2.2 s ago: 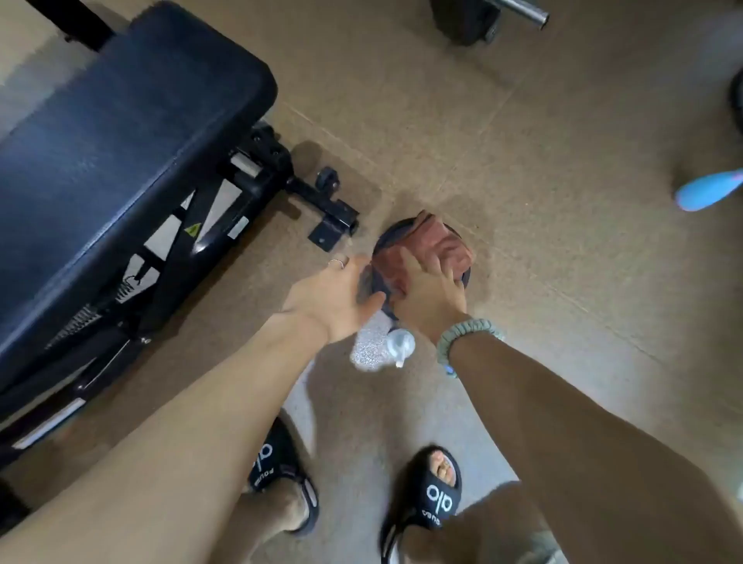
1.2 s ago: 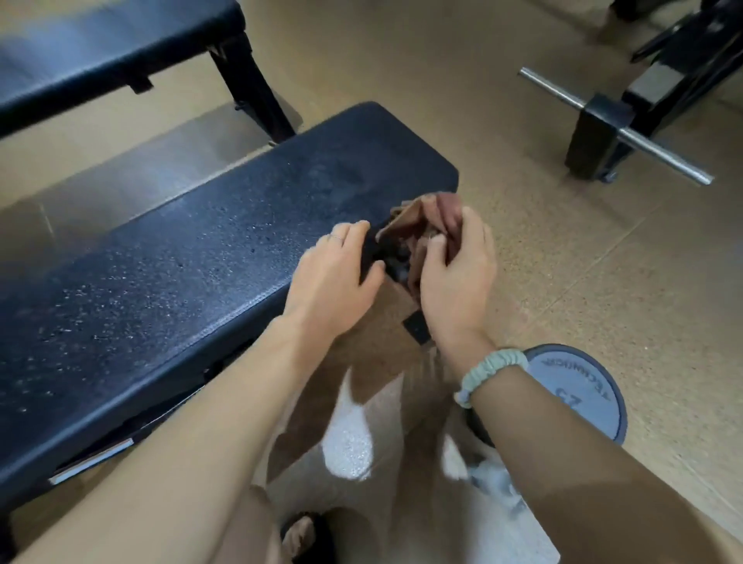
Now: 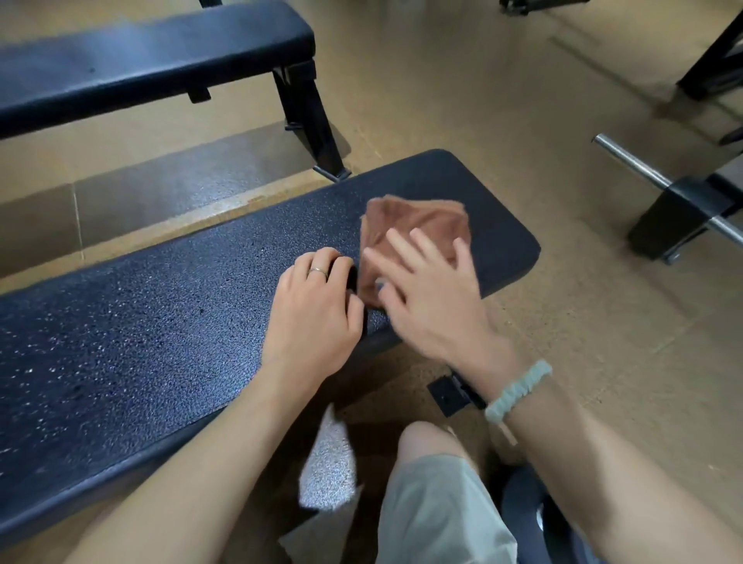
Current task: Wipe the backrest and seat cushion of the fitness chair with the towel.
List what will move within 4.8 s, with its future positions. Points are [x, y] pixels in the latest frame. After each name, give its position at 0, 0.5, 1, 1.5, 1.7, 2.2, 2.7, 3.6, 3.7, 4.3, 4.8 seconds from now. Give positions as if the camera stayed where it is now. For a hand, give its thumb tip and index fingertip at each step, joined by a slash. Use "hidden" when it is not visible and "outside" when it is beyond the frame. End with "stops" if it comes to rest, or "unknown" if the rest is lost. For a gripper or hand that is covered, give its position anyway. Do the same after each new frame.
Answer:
brown folded towel: [413, 247] [424, 241] [426, 256] [419, 268] [470, 226] [451, 211] [396, 197] [360, 201] [350, 206] [313, 228] [381, 212]
left hand: [347, 296]/[343, 281] [347, 300]/[343, 277] [348, 297]/[343, 276] [346, 299]/[343, 278] [347, 297]/[344, 277] [350, 298]/[345, 275] [271, 315]/[253, 291] [267, 317]/[254, 300] stops
right hand: [388, 277]/[375, 247] [398, 269]/[387, 237] [399, 289]/[386, 255] [390, 306]/[377, 269] [447, 243]/[437, 218] [433, 228]/[420, 204] [377, 219]/[365, 200] [326, 203]/[340, 172] [311, 212]/[317, 182] [289, 236]/[284, 209] [357, 213]/[357, 186]

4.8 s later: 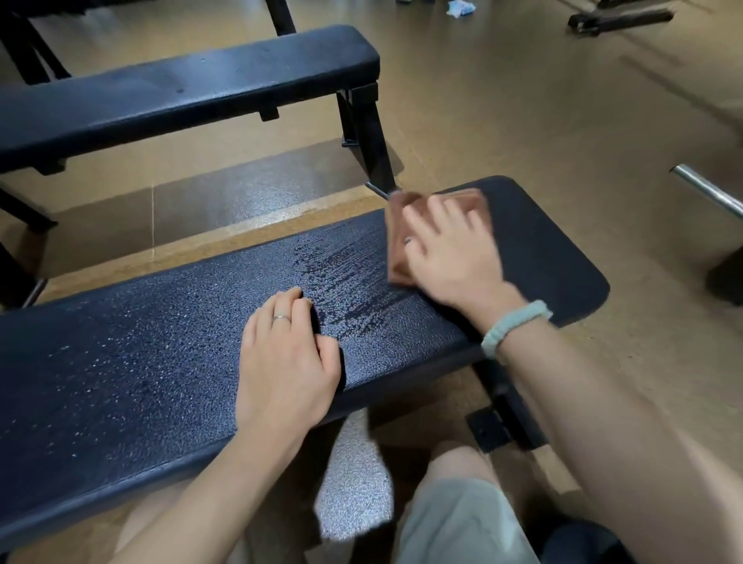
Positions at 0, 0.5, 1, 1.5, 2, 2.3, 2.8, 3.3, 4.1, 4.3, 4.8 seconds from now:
brown folded towel: [438, 237] [453, 277] [423, 293] [381, 323] [320, 337] [223, 370] [218, 349] [314, 257] [199, 292] [175, 325] [179, 369]
left hand: [317, 335]/[305, 314] [317, 336]/[305, 315] [263, 357]/[258, 329] [176, 412]/[184, 373] [154, 412]/[162, 377] [96, 413]/[111, 382] [89, 419]/[111, 373] [90, 416]/[101, 373] [93, 417]/[101, 378] [87, 419]/[101, 379] [83, 419]/[102, 376]
right hand: [414, 237]/[415, 209] [427, 281]/[423, 245] [399, 305]/[398, 271] [360, 337]/[362, 301] [295, 349]/[298, 306] [188, 388]/[198, 338] [186, 366]/[192, 319] [288, 257]/[293, 230] [156, 299]/[168, 259] [148, 335]/[148, 295] [156, 390]/[157, 347]

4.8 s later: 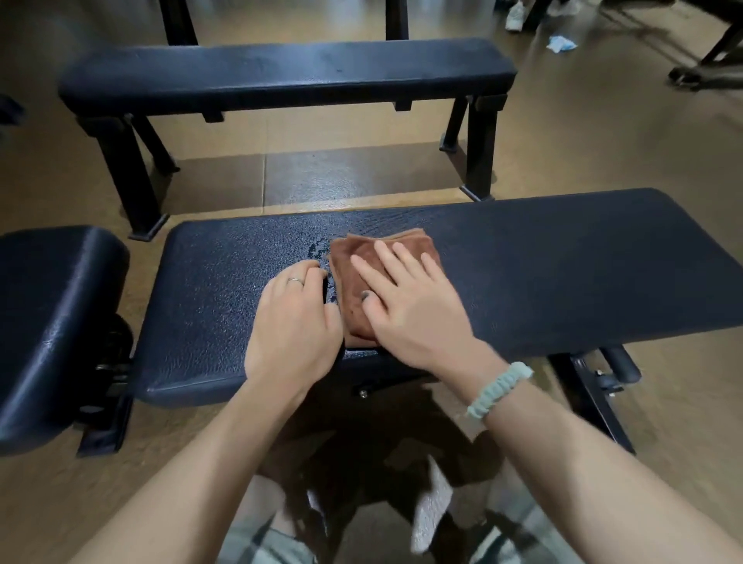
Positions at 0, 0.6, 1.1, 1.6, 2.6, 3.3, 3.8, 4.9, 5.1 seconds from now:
brown folded towel: [385, 287] [296, 313] [268, 311] [253, 289] [293, 235] [374, 244] [288, 293] [214, 235] [174, 270]
left hand: [322, 305]/[320, 280] [203, 315]/[200, 284] [196, 321]/[202, 283] [190, 317]/[194, 279] [191, 316]/[189, 282] [155, 311]/[146, 290] [159, 315]/[149, 292] [127, 338]/[150, 321] [128, 340]/[165, 331]
right hand: [374, 298]/[362, 267] [275, 327]/[269, 291] [234, 325]/[238, 288] [227, 302]/[221, 272] [270, 234]/[273, 209] [354, 249]/[356, 227] [277, 305]/[270, 273] [186, 235]/[181, 214] [133, 300]/[134, 299]

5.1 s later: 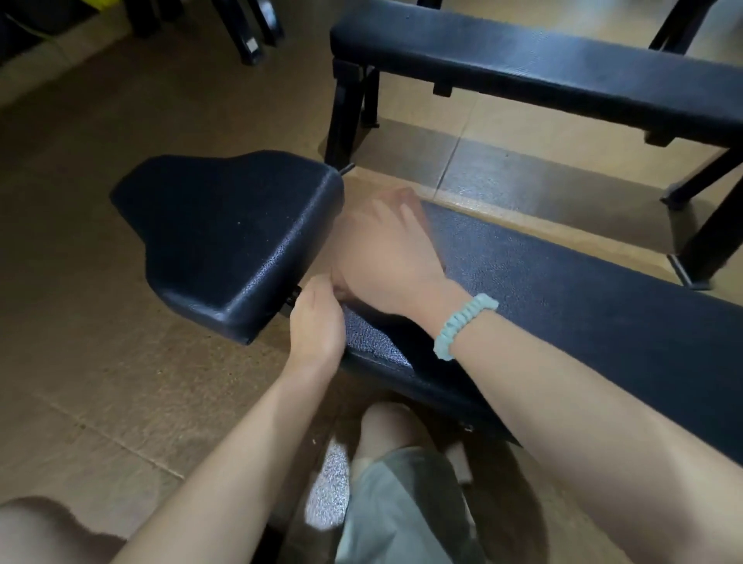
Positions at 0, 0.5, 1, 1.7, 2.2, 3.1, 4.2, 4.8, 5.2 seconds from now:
brown folded towel: [383, 238] [387, 253] [368, 321] [377, 321] [455, 224] [413, 321] [414, 266] [443, 275] [416, 293]
left hand: [325, 285]/[352, 289] [298, 282]/[345, 303] [298, 257]/[337, 286] [316, 256]/[370, 290] [342, 262]/[350, 256] [323, 252]/[363, 273] [334, 278]/[343, 299] [339, 281]/[349, 278] [328, 254]/[349, 251]
right hand: [346, 253]/[338, 248] [354, 264]/[354, 251] [344, 373]/[324, 336] [353, 353]/[333, 312] [451, 205]/[449, 203] [369, 345]/[366, 303] [377, 272]/[369, 239] [405, 279]/[405, 244] [355, 326]/[391, 256]

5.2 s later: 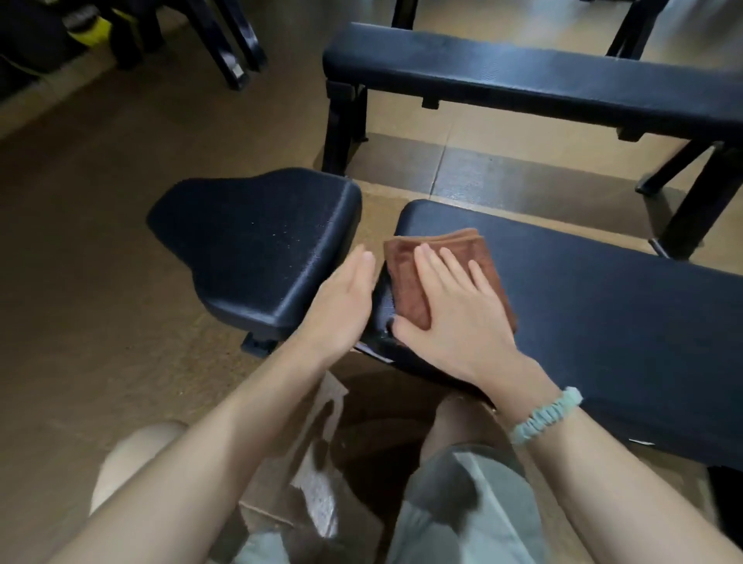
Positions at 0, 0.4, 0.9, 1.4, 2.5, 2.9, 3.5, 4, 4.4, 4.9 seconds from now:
brown folded towel: [447, 284] [401, 256] [276, 241] [274, 189] [324, 202] [327, 204] [338, 205] [338, 209] [309, 247] [242, 182]
left hand: [368, 254]/[382, 251] [208, 213]/[194, 185] [201, 206]/[188, 186] [192, 210]/[188, 186] [189, 210]/[189, 187] [191, 210]/[189, 187] [194, 210]/[190, 186] [195, 211]/[190, 187] [194, 211]/[191, 187] [182, 209]/[183, 192]
right hand: [397, 318]/[419, 254] [388, 256]/[383, 230] [227, 256]/[257, 223] [235, 195]/[251, 168] [294, 205]/[313, 180] [301, 206]/[324, 183] [321, 200]/[353, 183] [326, 212]/[350, 188] [288, 251]/[308, 217] [203, 191]/[206, 170]

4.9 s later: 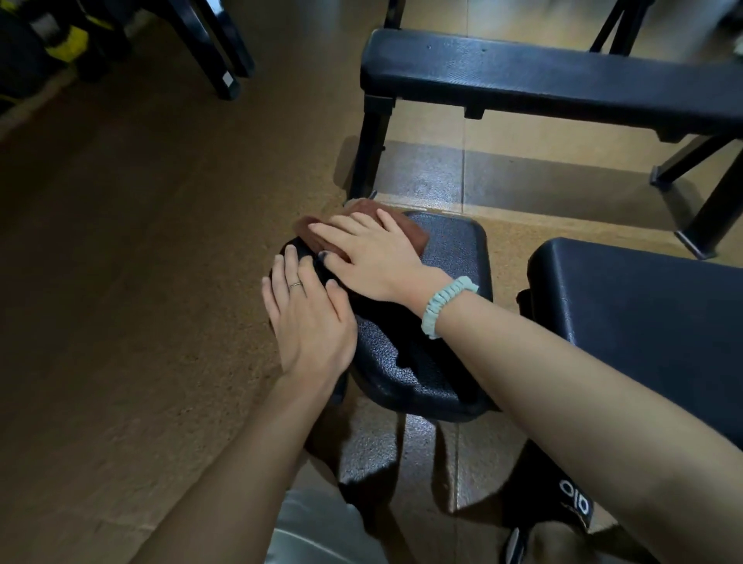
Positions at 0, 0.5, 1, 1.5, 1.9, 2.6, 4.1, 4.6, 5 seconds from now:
brown folded towel: [366, 236] [465, 233] [468, 263] [373, 315] [373, 325] [343, 293] [373, 272] [366, 256] [447, 209]
left hand: [324, 283]/[303, 256] [329, 283]/[305, 259] [334, 282]/[308, 259] [271, 254]/[272, 238] [263, 262]/[284, 247] [252, 274]/[280, 261] [281, 262]/[263, 256] stops
right hand: [327, 252]/[318, 225] [454, 233]/[463, 216] [460, 264]/[472, 234] [337, 364]/[322, 318] [358, 388]/[332, 347] [323, 347]/[294, 308] [334, 311]/[321, 266] [336, 289]/[318, 245] [449, 234]/[446, 209]

